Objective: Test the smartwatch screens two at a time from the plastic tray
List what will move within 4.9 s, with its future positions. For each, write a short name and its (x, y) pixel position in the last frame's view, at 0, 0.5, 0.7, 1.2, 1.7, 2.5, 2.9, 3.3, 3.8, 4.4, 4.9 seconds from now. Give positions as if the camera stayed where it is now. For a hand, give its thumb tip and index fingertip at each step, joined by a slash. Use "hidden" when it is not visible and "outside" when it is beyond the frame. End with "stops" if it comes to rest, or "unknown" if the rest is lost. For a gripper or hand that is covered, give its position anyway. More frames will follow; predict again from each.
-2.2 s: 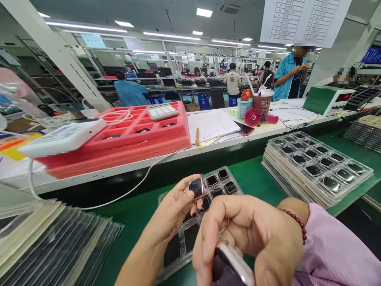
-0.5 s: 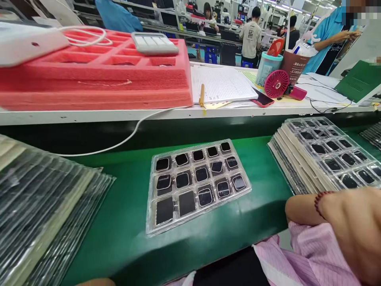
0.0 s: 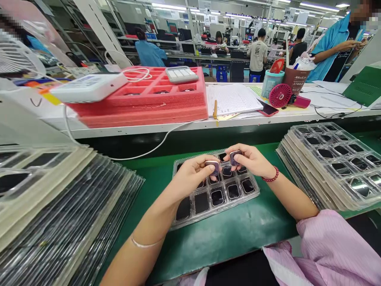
square smartwatch body: (213, 168) (210, 164) (209, 163) (208, 160) (211, 174) (214, 170) (212, 161) (210, 163) (182, 200) (184, 207) (184, 207)
square smartwatch body: (236, 158) (235, 159) (235, 159) (234, 154) (238, 159) (231, 163) (231, 156) (230, 160) (201, 198) (201, 201) (201, 203)
square smartwatch body: (217, 197) (217, 197) (217, 197) (217, 197) (217, 197) (217, 197) (217, 197) (217, 197) (218, 198) (218, 198) (201, 160)
square smartwatch body: (233, 191) (233, 191) (233, 191) (233, 191) (233, 191) (233, 191) (233, 191) (233, 191) (233, 190) (233, 188) (234, 152)
left hand: (220, 167)/(220, 162) (219, 169)/(218, 159) (218, 169)/(217, 158) (210, 161)/(214, 144) (215, 177)/(222, 152) (213, 172)/(216, 155) (218, 166)/(216, 152) (218, 167)/(216, 152) (185, 199)/(187, 197) (221, 199)/(218, 196) (209, 158)/(209, 147)
right hand: (231, 160)/(225, 152) (234, 167)/(224, 154) (234, 167)/(224, 155) (237, 158)/(227, 142) (241, 160)/(232, 149) (235, 166)/(221, 154) (231, 163)/(223, 149) (232, 168)/(221, 154) (200, 198)/(201, 195) (232, 194)/(232, 190) (237, 154)/(227, 144)

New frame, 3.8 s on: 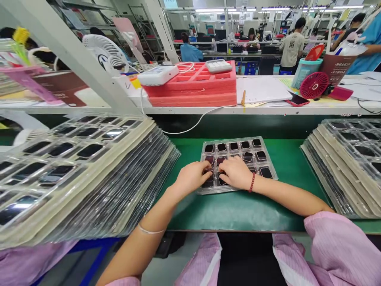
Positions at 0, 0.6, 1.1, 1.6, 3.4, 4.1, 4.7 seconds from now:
square smartwatch body: (236, 178) (237, 178) (228, 135) (236, 145) hidden (237, 148) (237, 150)
square smartwatch body: (251, 174) (251, 173) (257, 135) (256, 146) (250, 145) (255, 147) (255, 149)
left hand: (209, 172)/(210, 172) (239, 179)/(237, 175) (236, 133)/(235, 127) (237, 144)/(240, 133) unknown
right hand: (221, 174)/(222, 173) (249, 177)/(250, 174) (260, 135)/(251, 127) (263, 148)/(248, 136) (245, 148)/(240, 145) (251, 148)/(244, 145) (252, 145)/(246, 146)

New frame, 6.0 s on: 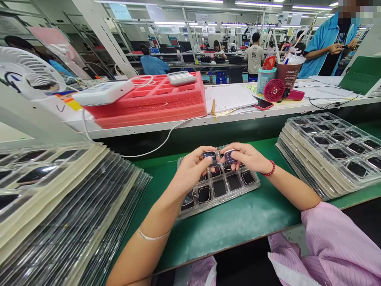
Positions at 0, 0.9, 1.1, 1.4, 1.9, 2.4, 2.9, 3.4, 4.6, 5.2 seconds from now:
left hand: (217, 157)/(216, 151) (218, 161)/(216, 150) (216, 156)/(216, 154) (217, 156)/(217, 155) (217, 156)/(217, 155) (218, 158)/(215, 149) (217, 162)/(214, 150) (216, 160)/(214, 149) (214, 165)/(215, 150) (212, 166)/(215, 148)
right hand: (229, 155)/(221, 153) (230, 160)/(221, 146) (228, 154)/(222, 152) (228, 156)/(222, 153) (227, 156)/(221, 154) (230, 159)/(220, 149) (232, 163)/(219, 150) (231, 161)/(220, 150) (233, 160)/(221, 146) (235, 160)/(221, 146)

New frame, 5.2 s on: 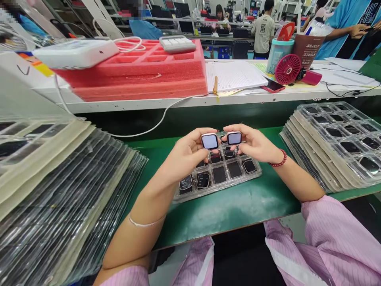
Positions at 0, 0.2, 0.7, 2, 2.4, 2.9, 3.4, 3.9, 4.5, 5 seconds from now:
square smartwatch body: (235, 138) (234, 138) (235, 140) (240, 143) (240, 141) (239, 141) (242, 142) (237, 139) stops
left hand: (213, 152)/(217, 133) (215, 152)/(218, 133) (221, 152)/(219, 137) (215, 137)/(220, 140) (222, 147)/(222, 135) (222, 146)/(219, 137) (222, 152)/(220, 139) stops
right hand: (239, 148)/(224, 131) (239, 149)/(223, 131) (231, 149)/(224, 135) (232, 145)/(228, 145) (232, 149)/(229, 141) (234, 150)/(229, 140) (237, 138)/(232, 141) (237, 149)/(226, 135) stops

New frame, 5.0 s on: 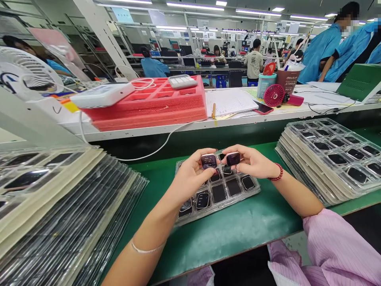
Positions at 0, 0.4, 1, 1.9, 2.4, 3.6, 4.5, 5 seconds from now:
square smartwatch body: (208, 161) (208, 161) (200, 149) (213, 161) (214, 163) (214, 163) (198, 232) (205, 184)
square smartwatch body: (233, 159) (232, 159) (238, 142) (234, 157) (235, 158) (234, 160) (237, 158) (222, 190)
left hand: (219, 169)/(216, 152) (219, 168)/(216, 153) (194, 141)/(213, 149) (219, 165)/(219, 152) (220, 166)/(220, 154) (220, 167)/(221, 155) (158, 267)/(228, 210) unknown
right hand: (235, 169)/(223, 155) (234, 168)/(221, 156) (241, 136)/(225, 147) (229, 166)/(225, 155) (232, 165)/(226, 157) (232, 166)/(225, 159) (232, 165)/(227, 157) (233, 190)/(208, 181)

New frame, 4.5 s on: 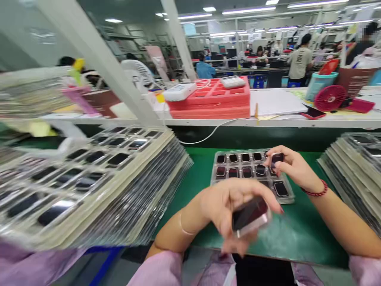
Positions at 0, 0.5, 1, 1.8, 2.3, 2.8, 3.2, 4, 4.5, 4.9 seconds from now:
square smartwatch body: (251, 216) (250, 176) (250, 156) (245, 156) (247, 157) (248, 158) (249, 159) (249, 153) (253, 160) (253, 161)
square smartwatch body: (277, 160) (271, 187) (288, 242) (266, 157) (273, 155) (283, 153) (268, 156) (268, 156) (268, 158) (266, 159)
right hand: (271, 165)/(266, 156) (285, 190)/(255, 175) unknown

